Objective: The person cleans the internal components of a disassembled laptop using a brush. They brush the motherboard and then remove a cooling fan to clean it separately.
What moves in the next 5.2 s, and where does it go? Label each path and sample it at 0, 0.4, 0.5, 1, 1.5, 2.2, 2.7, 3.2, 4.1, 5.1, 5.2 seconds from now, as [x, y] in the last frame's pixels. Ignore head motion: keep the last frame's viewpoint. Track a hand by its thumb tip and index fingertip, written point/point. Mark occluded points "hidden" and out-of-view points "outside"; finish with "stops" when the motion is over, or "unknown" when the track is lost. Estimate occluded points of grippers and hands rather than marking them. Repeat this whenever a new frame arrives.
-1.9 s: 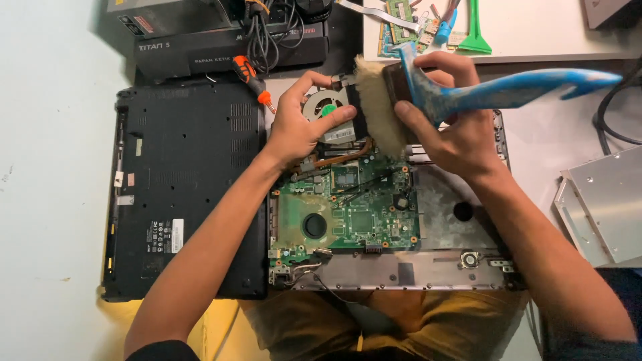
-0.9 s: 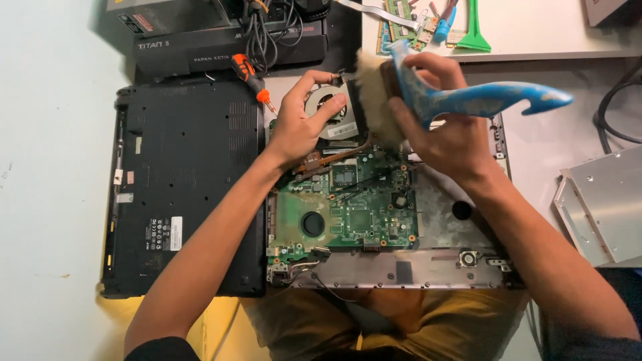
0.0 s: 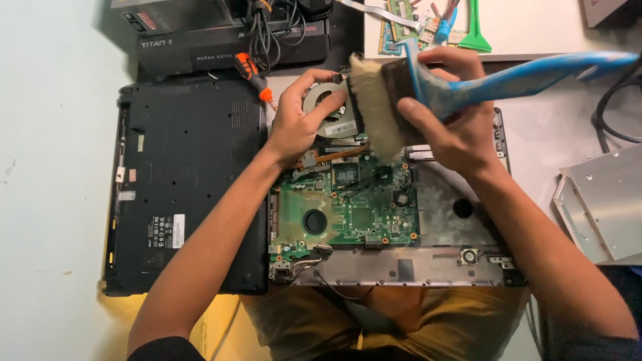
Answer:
blue-handled paintbrush: [441, 95] [444, 85] [453, 85] [444, 86] [449, 87] [408, 114] [356, 100] [408, 70] [441, 72] [451, 64] [451, 64]
laptop cooling fan with copper heat pipe: [333, 108] [337, 107] [336, 107] [335, 109] [333, 111] [339, 117] [302, 128] [337, 106] [334, 110] [332, 115] [333, 117]
left hand: [344, 93]/[342, 83] [344, 93]/[341, 81] [343, 93]/[339, 82] [344, 94]/[341, 82] [341, 94]/[340, 81] [310, 80]/[347, 81] [256, 74]/[340, 77] [330, 84]/[341, 65] [338, 90]/[340, 73] [343, 96]/[348, 80] [343, 98]/[348, 78]
right hand: [402, 98]/[425, 59] [409, 88]/[431, 54] [414, 89]/[437, 52] [411, 87]/[431, 54] [418, 87]/[440, 51] [381, 112]/[390, 77] [329, 115]/[328, 74] [383, 81]/[394, 45] [414, 74]/[431, 35] [424, 72]/[439, 32] [415, 78]/[431, 38]

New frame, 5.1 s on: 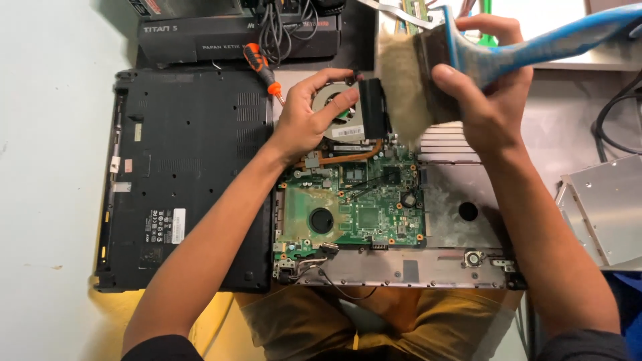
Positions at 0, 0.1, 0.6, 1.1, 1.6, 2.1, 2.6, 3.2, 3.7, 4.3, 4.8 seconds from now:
blue-handled paintbrush: [471, 66] [470, 66] [474, 63] [460, 68] [474, 64] [467, 66] [470, 68] [472, 73] [456, 73] [461, 71] [463, 66]
right hand: [443, 74]/[461, 33] [433, 79]/[452, 39] [438, 71]/[456, 34] [427, 73]/[446, 39] [441, 72]/[458, 34] [437, 71]/[456, 35] [436, 76]/[455, 37] [441, 85]/[461, 41] [428, 76]/[447, 42] [428, 78]/[444, 40] [431, 69]/[451, 35]

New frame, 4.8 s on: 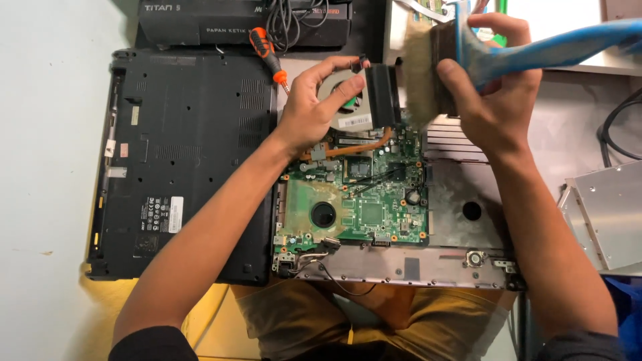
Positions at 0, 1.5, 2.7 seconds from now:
blue-handled paintbrush: [480, 62] [472, 75] [484, 69]
right hand: [446, 64]/[470, 29] [440, 79]/[466, 39] [445, 73]/[470, 32]

